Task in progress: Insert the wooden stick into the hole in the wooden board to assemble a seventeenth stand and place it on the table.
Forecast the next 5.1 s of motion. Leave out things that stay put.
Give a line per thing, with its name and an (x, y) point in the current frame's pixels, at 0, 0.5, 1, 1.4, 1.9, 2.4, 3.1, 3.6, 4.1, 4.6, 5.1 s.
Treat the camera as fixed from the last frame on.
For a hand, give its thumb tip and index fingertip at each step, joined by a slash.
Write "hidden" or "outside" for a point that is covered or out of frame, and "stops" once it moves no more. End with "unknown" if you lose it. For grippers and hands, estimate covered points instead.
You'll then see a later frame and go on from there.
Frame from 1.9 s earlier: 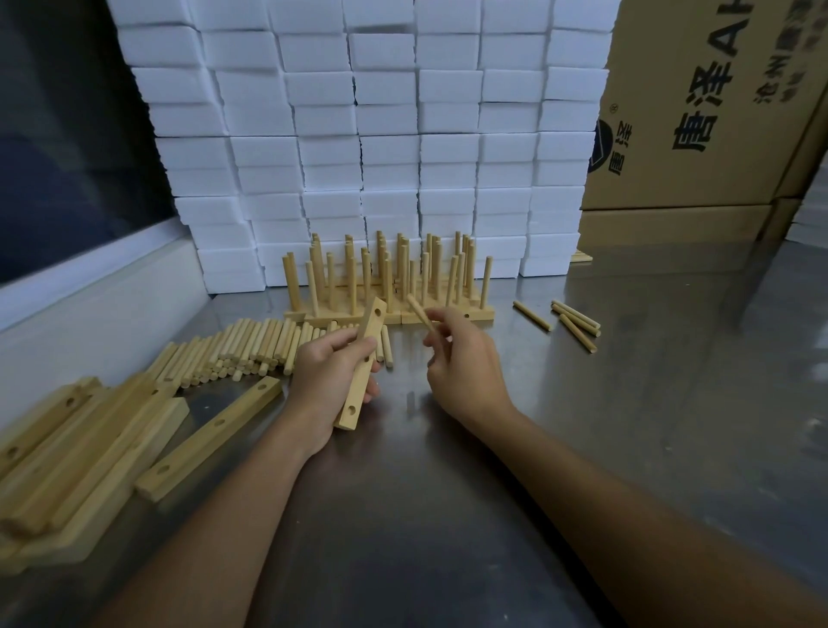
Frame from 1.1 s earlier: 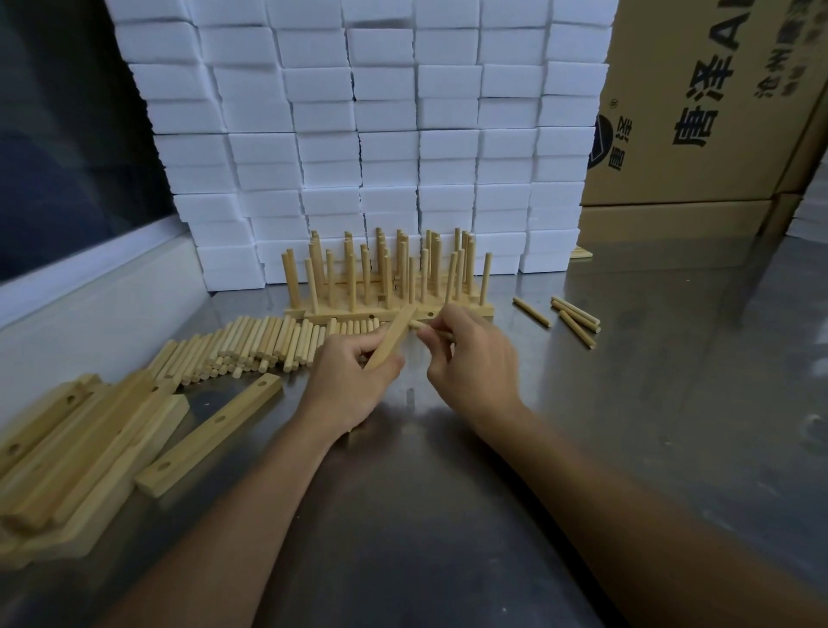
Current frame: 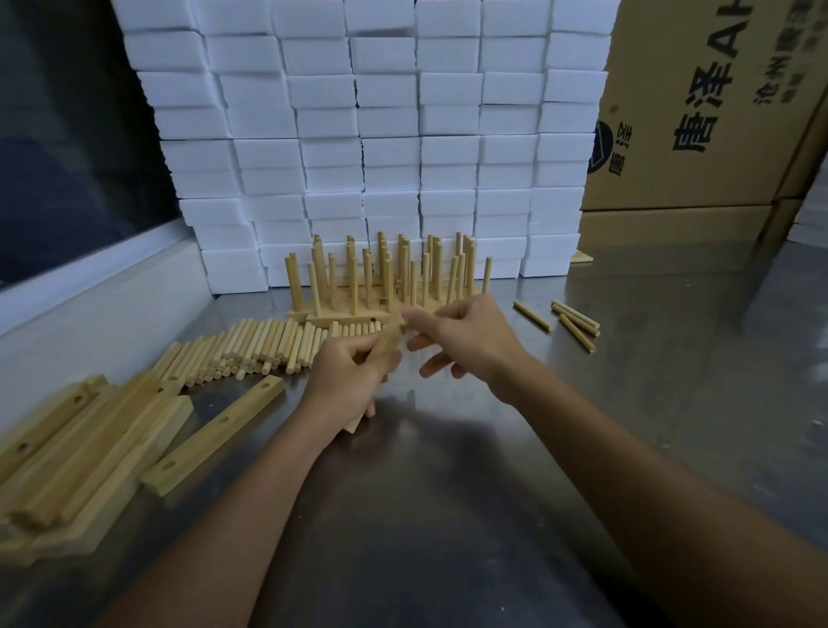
wooden board with three holes: (375, 363) (331, 360) (333, 360) (336, 353) (357, 357) (351, 356) (350, 364) (349, 366) (358, 365) (353, 366) (344, 359)
round wooden stick: (384, 309) (333, 279) (335, 279) (321, 274) (355, 279) (366, 278) (372, 279) (381, 283) (380, 284) (379, 285) (351, 285)
round wooden stick: (387, 344) (387, 344) (415, 362) (427, 343) (410, 347) (390, 351) hidden hidden hidden hidden (357, 317)
left hand: (395, 343)/(405, 339) (338, 324)/(346, 328) (330, 325)/(349, 327) (329, 319)/(349, 326) (354, 330)/(377, 335) (345, 325)/(372, 337) (349, 331)/(366, 339) (356, 332)/(365, 342) (364, 339)/(373, 346) (355, 342)/(361, 345) (337, 329)/(357, 335)
right hand: (405, 305)/(408, 329) (371, 360)/(383, 343) (417, 359)/(431, 366) (424, 366)/(426, 342) (398, 343)/(424, 374) (383, 349)/(377, 342) (358, 321)/(350, 324) (370, 332)/(377, 338) (357, 326)/(376, 324) (355, 334)/(377, 339) (353, 297)/(356, 281)

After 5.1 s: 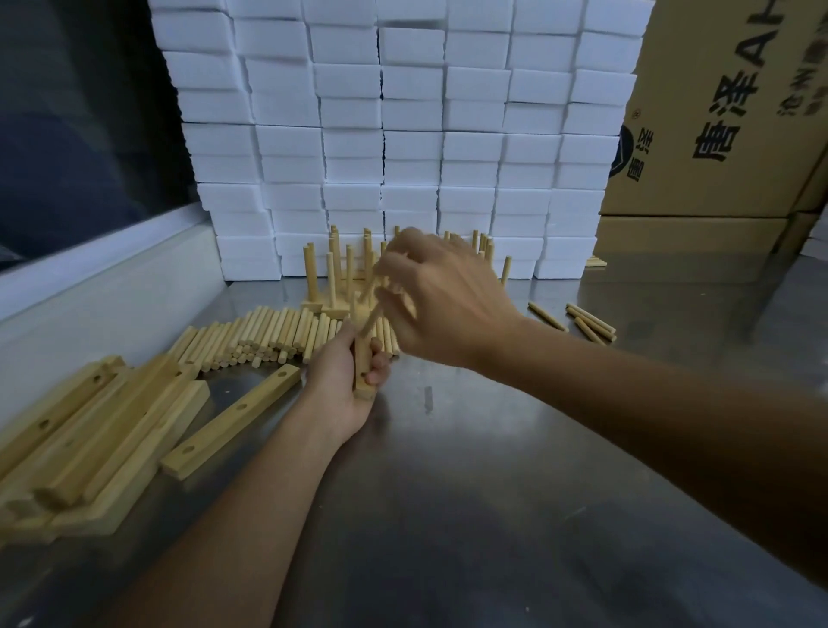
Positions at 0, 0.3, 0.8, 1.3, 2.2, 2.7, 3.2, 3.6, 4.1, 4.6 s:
round wooden stick: (373, 277) (373, 275) (368, 272) (367, 270) (366, 270) (375, 280) (386, 280) (387, 280) (389, 279) (398, 284)
round wooden stick: (378, 309) (381, 303) (375, 301) (372, 301) (369, 299) (382, 307) (394, 313) (399, 308) (400, 314) (397, 327)
round wooden stick: (395, 338) (395, 338) (395, 338) (417, 339) (458, 351) (406, 379) hidden hidden hidden hidden
left hand: (355, 321)/(376, 328) (352, 319)/(382, 325) (352, 318)/(382, 324) (353, 316)/(380, 324) (362, 314)/(390, 317) (364, 318)/(385, 323) (367, 317)/(392, 326) (366, 332)/(390, 331) (363, 323)/(386, 326) (372, 322)/(396, 325)
right hand: (379, 289)/(381, 273) (440, 314)/(438, 316) (399, 332)/(395, 340) (404, 340)/(426, 337) (427, 335)/(457, 372) (392, 375)/(392, 378) (387, 358)/(386, 357) (381, 368)/(399, 367) (375, 365)/(392, 362) (387, 371)/(410, 377)

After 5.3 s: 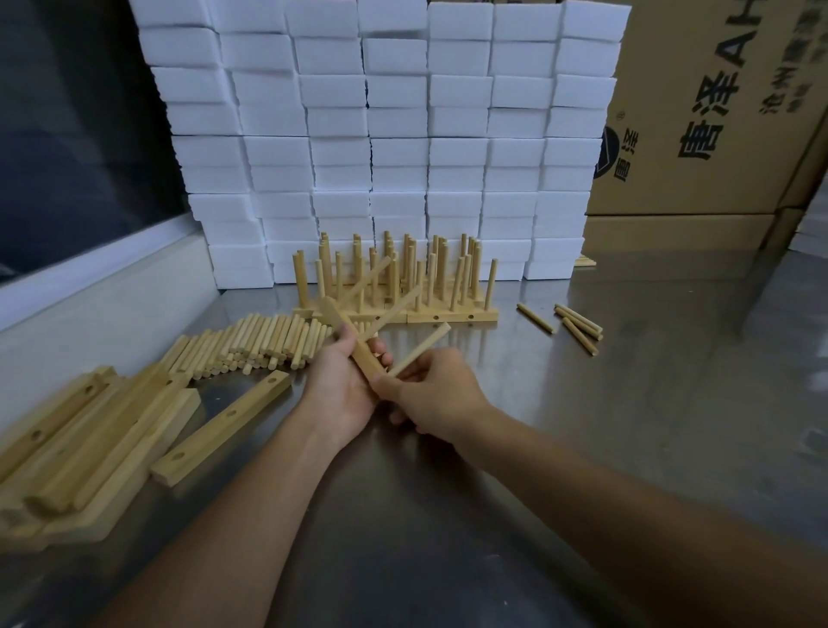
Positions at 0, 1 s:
wooden board with three holes: (356, 347) (431, 323)
round wooden stick: (365, 281) (399, 289)
round wooden stick: (393, 311) (438, 289)
round wooden stick: (419, 351) (476, 291)
right hand: (371, 378)/(385, 386) (467, 320)/(474, 324)

